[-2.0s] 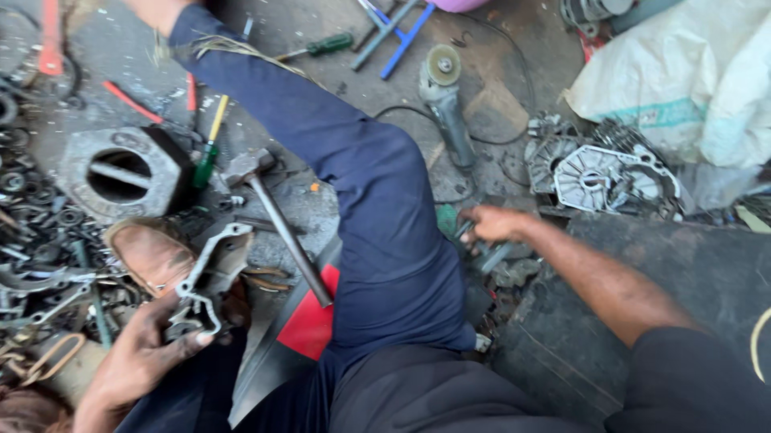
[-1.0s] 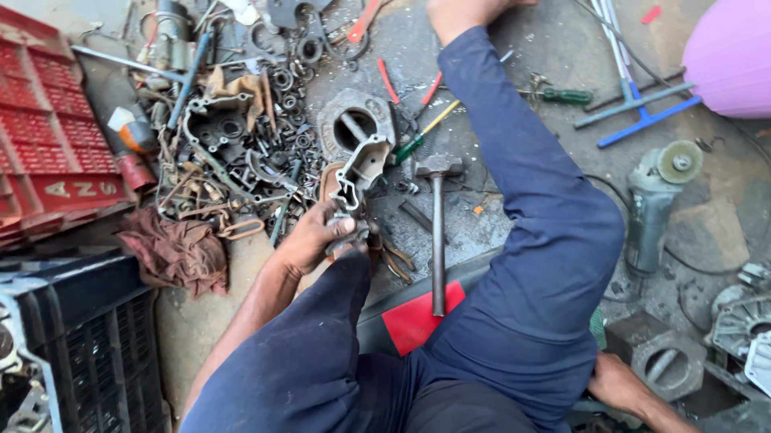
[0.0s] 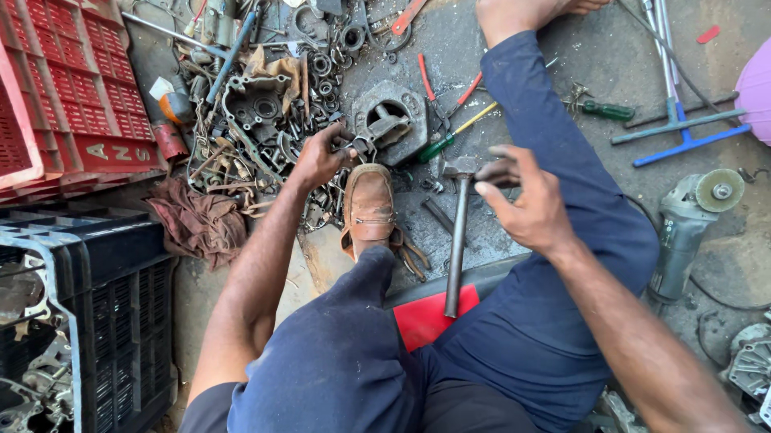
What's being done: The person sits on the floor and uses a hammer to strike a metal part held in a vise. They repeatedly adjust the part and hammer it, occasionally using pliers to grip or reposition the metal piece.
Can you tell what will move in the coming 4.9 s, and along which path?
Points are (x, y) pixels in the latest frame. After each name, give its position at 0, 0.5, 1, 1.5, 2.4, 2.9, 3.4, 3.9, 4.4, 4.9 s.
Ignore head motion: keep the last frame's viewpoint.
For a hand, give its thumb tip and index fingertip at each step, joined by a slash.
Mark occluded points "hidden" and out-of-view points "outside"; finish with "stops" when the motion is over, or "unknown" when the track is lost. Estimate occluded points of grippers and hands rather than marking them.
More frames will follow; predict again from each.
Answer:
thick pointed steel chisel: (438, 215) (438, 215) (438, 215) (438, 215) (439, 211) (433, 205) (441, 184) (439, 108) (432, 102) (423, 94)
left hand: (356, 152)/(351, 142) (355, 149)/(353, 146) (361, 161)/(360, 158) (358, 167)/(359, 155) (353, 165)/(360, 156) (347, 146)/(352, 141) (356, 159)/(360, 154) (357, 157)/(356, 150) (357, 155)/(356, 148) (354, 150)/(352, 143)
right hand: (482, 185)/(497, 149) (457, 191)/(463, 164) (450, 191)/(454, 164) (453, 195)/(458, 171) (446, 208)/(443, 194) (432, 200)/(442, 170) (440, 183)/(452, 163) (438, 113)/(457, 98) (432, 103)/(450, 90) (420, 91)/(425, 72)

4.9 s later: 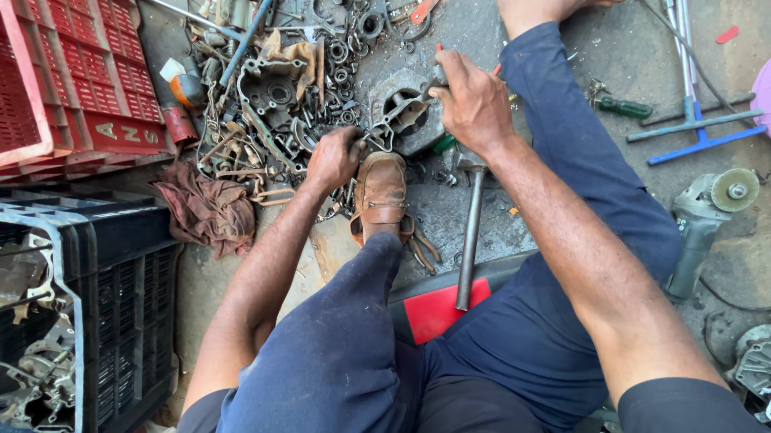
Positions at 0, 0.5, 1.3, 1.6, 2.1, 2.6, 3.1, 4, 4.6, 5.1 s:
grey cast metal casing fragment: (399, 118) (406, 101) (364, 105) (351, 106) (351, 109) (361, 119) (361, 119) (361, 119) (361, 119) (395, 114)
steel-handled sledge hammer: (472, 220) (472, 220) (472, 220) (472, 220) (472, 220) (461, 210) (474, 197) (473, 203) (472, 213) (475, 203)
thick pointed steel chisel: (436, 84) (421, 83) (400, 90) (405, 92) (410, 95) (420, 120) (421, 118) (432, 115) (369, 91) (380, 84)
left hand: (362, 140)/(360, 132) (417, 104)/(407, 59) (422, 105)/(413, 88) (416, 107)/(417, 90) (426, 110)/(420, 96) (421, 132)/(430, 118) (430, 132)/(434, 117) (451, 94)/(436, 107) (391, 112)/(358, 75) (389, 108)/(368, 86)
right hand: (433, 80)/(440, 61) (426, 83)/(429, 62) (421, 103)/(421, 91) (421, 117)/(423, 101) (424, 121)/(429, 102) (447, 200)/(451, 204) (454, 184)/(453, 191) (457, 184)/(458, 190) (452, 189)/(452, 193) (450, 186)/(450, 193)

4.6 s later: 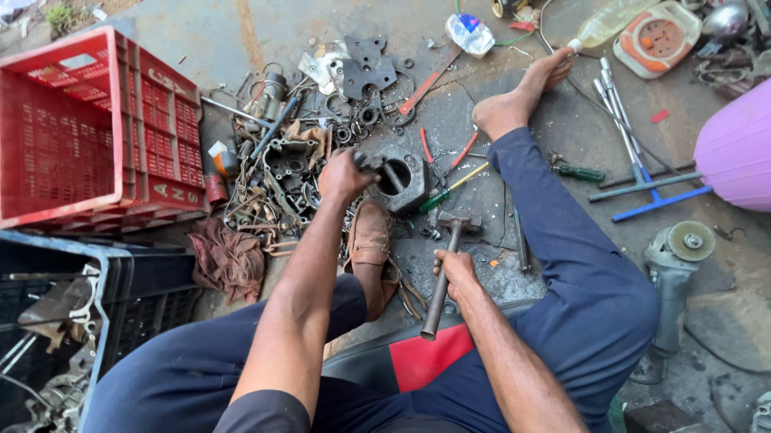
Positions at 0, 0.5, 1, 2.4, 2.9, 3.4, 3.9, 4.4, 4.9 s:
grey cast metal casing fragment: (335, 183) (369, 177) (397, 171) (406, 170) (406, 165) (410, 162) (409, 162) (395, 181) (395, 181)
steel-handled sledge hammer: (448, 265) (449, 256) (449, 255) (447, 254) (448, 254) (450, 245) (454, 242) (488, 243) (498, 251)
thick pointed steel chisel: (363, 162) (376, 158) (402, 153) hidden hidden hidden hidden (444, 249) (456, 271)
left hand: (380, 179)/(356, 152) (381, 178)/(364, 161) (388, 184)/(392, 155) (406, 187)/(401, 161) (400, 185)/(401, 164) (399, 172)/(401, 162) (417, 143)/(394, 146) (430, 256)/(421, 240) (435, 304)/(422, 282)
right hand: (437, 252)/(438, 256) (435, 248)/(435, 255) (433, 248)/(433, 254) (432, 247)/(432, 253) (433, 249)/(433, 255) (437, 239)/(439, 239) (438, 240)/(445, 239) (480, 228)/(481, 240) (483, 229)/(483, 237)

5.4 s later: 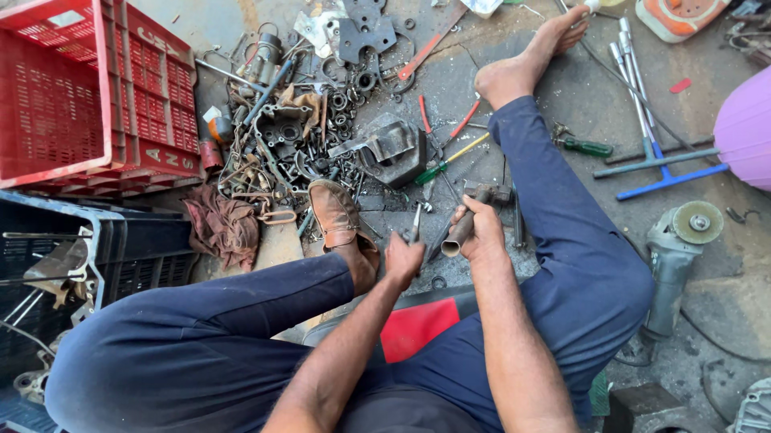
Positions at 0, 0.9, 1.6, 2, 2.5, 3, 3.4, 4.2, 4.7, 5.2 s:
steel-handled sledge hammer: (471, 214) (471, 214) (453, 224) (454, 194) (447, 181) (450, 167) (433, 185) (436, 183) (441, 185) (426, 184)
brown-handled pliers: (413, 233) (377, 172) (368, 169) (374, 168) (376, 168) (371, 174) (368, 177) (374, 183) (369, 182) (370, 194)
left hand: (419, 242)/(403, 241) (392, 188)/(386, 190) (390, 180)/(387, 183) (394, 179)/(381, 186) (394, 184)/(384, 192) (391, 190)/(378, 196) (387, 193)/(375, 194) (397, 195)/(383, 204) (394, 193)/(380, 202) (394, 197)/(391, 219)
right hand: (466, 195)/(465, 203) (464, 197)/(465, 202) (440, 220)/(446, 219) (440, 200)/(445, 197) (439, 186)/(453, 196) (446, 178)/(445, 190) (429, 195)/(440, 205) (430, 190)/(442, 201) (435, 192)/(448, 200) (421, 194)/(435, 203)

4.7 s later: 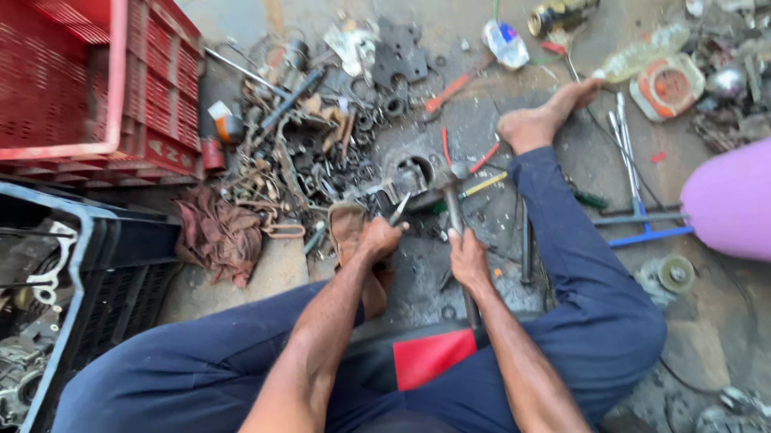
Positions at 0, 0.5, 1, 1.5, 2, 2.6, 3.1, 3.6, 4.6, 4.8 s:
steel-handled sledge hammer: (457, 224) (448, 222) (446, 222) (445, 227) (458, 216) (474, 209) (547, 192) (497, 213) (497, 220) (444, 237)
brown-handled pliers: (396, 214) (395, 226) (392, 215) (390, 209) (390, 207) (398, 197) (397, 203) (396, 205) (397, 215) (397, 217)
left hand: (407, 225)/(388, 231) (407, 229)/(398, 249) (400, 223)/(387, 223) (397, 216)/(384, 220) (393, 217)/(384, 221) (398, 210)/(388, 211) (396, 215)/(388, 217) (394, 220)/(384, 221) (397, 232)/(386, 236) (397, 233)/(386, 233)
right hand: (451, 230)/(460, 239) (444, 232)/(453, 241) (442, 233)/(447, 239) (440, 235)/(451, 244) (451, 232)/(454, 240) (461, 229)/(464, 227) (518, 231)/(505, 221) (490, 237)/(481, 245) (490, 249)/(478, 241) (448, 246)/(456, 249)

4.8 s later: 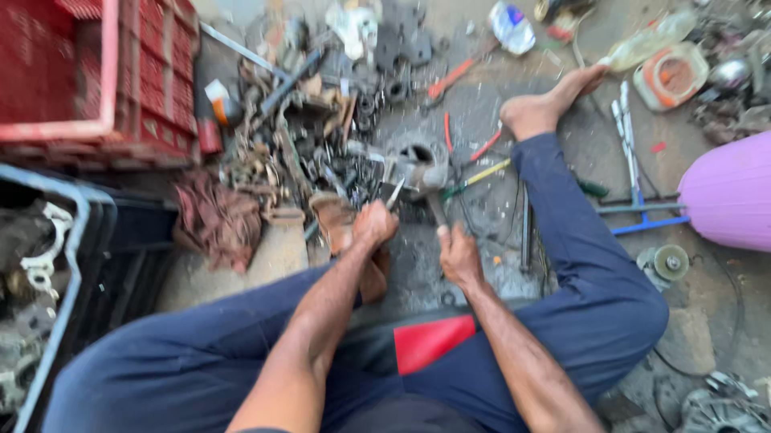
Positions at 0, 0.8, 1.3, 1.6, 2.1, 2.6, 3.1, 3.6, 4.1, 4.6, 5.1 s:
grey cast metal casing fragment: (395, 167) (395, 167) (395, 167) (395, 167) (333, 83) (413, 51) (418, 115) (407, 114) (393, 100) (378, 110) (374, 89)
steel-handled sledge hammer: (440, 219) (472, 199) (453, 208) (446, 211) (446, 205) (449, 207) (446, 212) (444, 215) stops
left hand: (392, 216)/(380, 216) (396, 230)/(382, 231) (397, 209)/(386, 207) (352, 152)/(345, 148) (285, 106)/(282, 100) (339, 99)/(321, 97) (371, 129)/(359, 142) (371, 126)/(362, 145) (376, 136)/(350, 115) (388, 152)/(353, 136) (389, 144)/(364, 133)
right hand: (444, 228)/(451, 231) (475, 217)/(481, 217) (435, 221)/(447, 224) (431, 222)/(442, 223) (433, 215)/(439, 218) (437, 221)/(447, 219) (433, 224)/(444, 222) (434, 231)/(443, 233) stops

